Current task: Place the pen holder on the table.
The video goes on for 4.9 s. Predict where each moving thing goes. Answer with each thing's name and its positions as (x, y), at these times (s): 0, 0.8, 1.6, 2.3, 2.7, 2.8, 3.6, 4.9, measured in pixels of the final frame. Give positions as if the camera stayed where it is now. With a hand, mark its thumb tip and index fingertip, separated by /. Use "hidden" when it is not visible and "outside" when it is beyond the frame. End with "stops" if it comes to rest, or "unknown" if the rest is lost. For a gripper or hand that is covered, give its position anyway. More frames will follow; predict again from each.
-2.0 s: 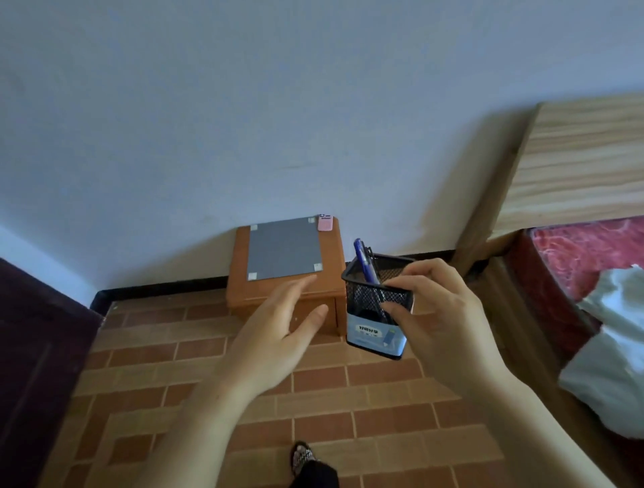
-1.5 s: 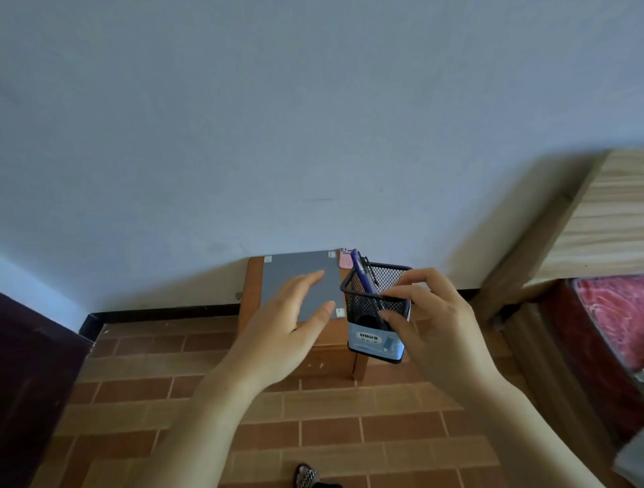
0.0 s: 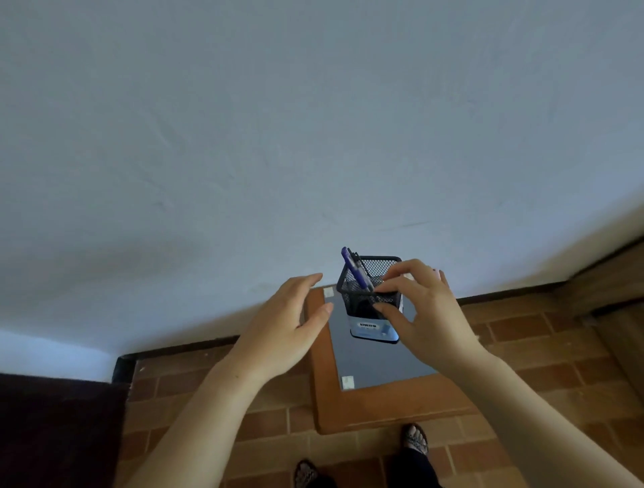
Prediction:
black mesh pen holder with pens: (370, 299) (347, 313) (345, 314) (344, 304) (343, 300) (343, 299) (345, 302) (342, 322)
left hand: (330, 301)/(325, 266) (332, 320)/(326, 297) (343, 314)/(333, 290) (336, 303)/(335, 289) (335, 298)/(335, 284) (335, 297)/(337, 283) (340, 302)/(336, 283) (407, 292)/(395, 221)
right hand: (381, 306)/(378, 292) (352, 314)/(350, 309) (353, 312)/(353, 299) (351, 303)/(348, 293) (349, 297)/(347, 288) (350, 296)/(348, 288) (354, 297)/(355, 283) (494, 297)/(503, 228)

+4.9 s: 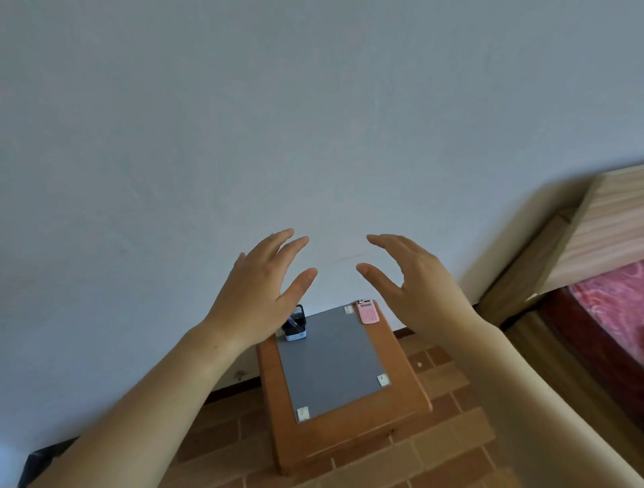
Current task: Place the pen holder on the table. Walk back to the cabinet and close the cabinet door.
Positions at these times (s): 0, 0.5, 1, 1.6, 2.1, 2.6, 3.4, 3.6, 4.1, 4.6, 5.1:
left hand: (315, 265)/(309, 233) (343, 290)/(353, 237) outside/(620, 414) unknown
right hand: (361, 263)/(366, 231) (394, 297)/(414, 251) outside unknown

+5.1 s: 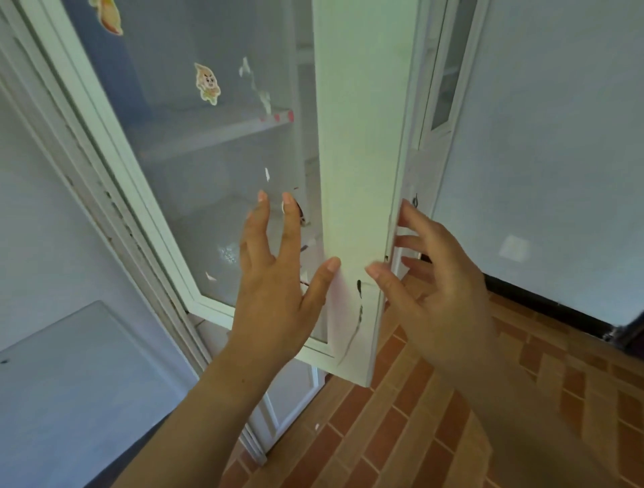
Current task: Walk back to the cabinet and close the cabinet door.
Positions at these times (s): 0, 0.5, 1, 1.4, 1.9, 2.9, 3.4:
white glass-paned cabinet door with stickers: (252, 166) (263, 125) (245, 113) (235, 112) (219, 109) (201, 106) (210, 103)
left hand: (339, 258)/(289, 189) (342, 210)/(312, 155) (313, 188)/(301, 138) (305, 179)/(295, 131) (291, 174)/(283, 130) (273, 166)/(264, 126) (280, 168)/(264, 127)
right hand: (368, 264)/(395, 199) (375, 200)/(397, 150) (353, 166)/(366, 123) (334, 157)/(348, 118) (318, 151)/(329, 119) (294, 144)/(302, 113) (300, 143)/(301, 111)

